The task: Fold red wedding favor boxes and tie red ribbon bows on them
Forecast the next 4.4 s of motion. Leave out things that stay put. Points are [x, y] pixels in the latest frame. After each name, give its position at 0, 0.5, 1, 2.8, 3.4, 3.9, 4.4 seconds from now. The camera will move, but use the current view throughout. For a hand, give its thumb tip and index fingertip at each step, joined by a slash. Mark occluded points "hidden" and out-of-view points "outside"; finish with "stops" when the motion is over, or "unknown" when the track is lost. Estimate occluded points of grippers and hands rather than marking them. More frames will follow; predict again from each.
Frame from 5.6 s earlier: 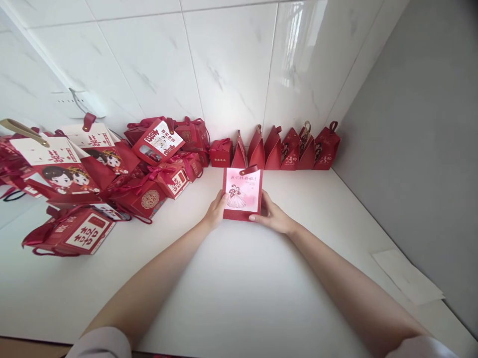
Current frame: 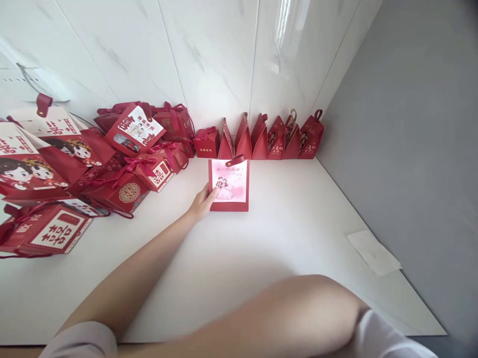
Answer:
left hand: [218, 188]/[220, 184] [219, 189]/[221, 184] [218, 189]/[221, 186] [218, 195]/[222, 186] [217, 192]/[222, 184] [211, 188]/[221, 184] [222, 198]/[210, 176]

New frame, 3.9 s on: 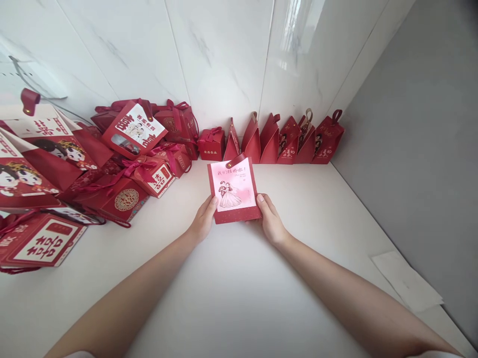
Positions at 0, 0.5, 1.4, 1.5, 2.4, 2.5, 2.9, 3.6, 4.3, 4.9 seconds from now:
red favor box with pink wedding card: [235, 190] [233, 190] [230, 200] [232, 196] [238, 191] [234, 191] [228, 188] [232, 190] [225, 184] [234, 187]
left hand: [216, 197]/[227, 191] [228, 209]/[215, 183] [214, 204]/[231, 193] [211, 206]/[229, 191] [217, 214]/[227, 190] [214, 211]/[226, 189] [234, 217]/[220, 185] [234, 220]/[228, 190] [194, 191]/[225, 188] [215, 196]/[222, 190]
right hand: [258, 195]/[252, 201] [245, 211]/[252, 206] [239, 235]/[241, 191] [238, 225]/[241, 191] [237, 218]/[235, 204] [239, 217]/[238, 196] [243, 215]/[240, 218] [241, 217]/[244, 229] [244, 212]/[239, 196] [246, 205]/[247, 190]

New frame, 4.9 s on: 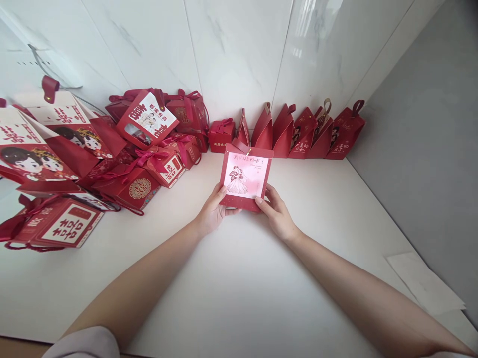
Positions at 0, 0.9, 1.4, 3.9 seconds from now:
red favor box with pink wedding card: [245, 179] [246, 177] [242, 184] [239, 196]
left hand: [226, 187]/[232, 181] [229, 190]/[234, 181] [228, 189]/[231, 183] [228, 181]/[226, 172]
right hand: [258, 197]/[258, 182] [263, 193]/[262, 176] [261, 196]/[257, 181] [244, 202]/[242, 180]

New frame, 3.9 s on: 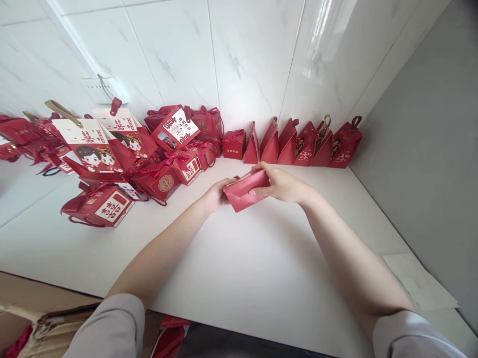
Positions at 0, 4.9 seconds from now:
left hand: [238, 178]/[237, 172] [245, 184]/[246, 179]
right hand: [251, 193]/[250, 176] [353, 130]/[348, 129]

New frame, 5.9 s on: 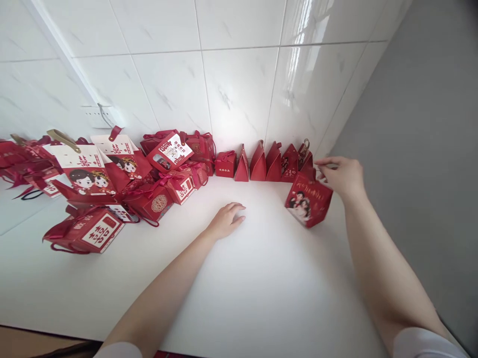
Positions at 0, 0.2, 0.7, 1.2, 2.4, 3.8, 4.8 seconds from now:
red favor box with bride and groom print: [308, 200] [289, 214] [265, 225] [243, 207] [246, 219] [244, 217] [245, 215]
left hand: [244, 217]/[246, 209] [250, 222]/[249, 206] [257, 231]/[254, 206] [228, 197]/[238, 197] [248, 197]/[246, 203] [246, 198]/[243, 203] [240, 199]/[239, 199]
right hand: [319, 168]/[315, 164] [294, 172]/[291, 172] [270, 213]/[273, 215] [247, 215]/[247, 204] [257, 216]/[257, 200] [254, 216]/[261, 194] [254, 212]/[263, 188]

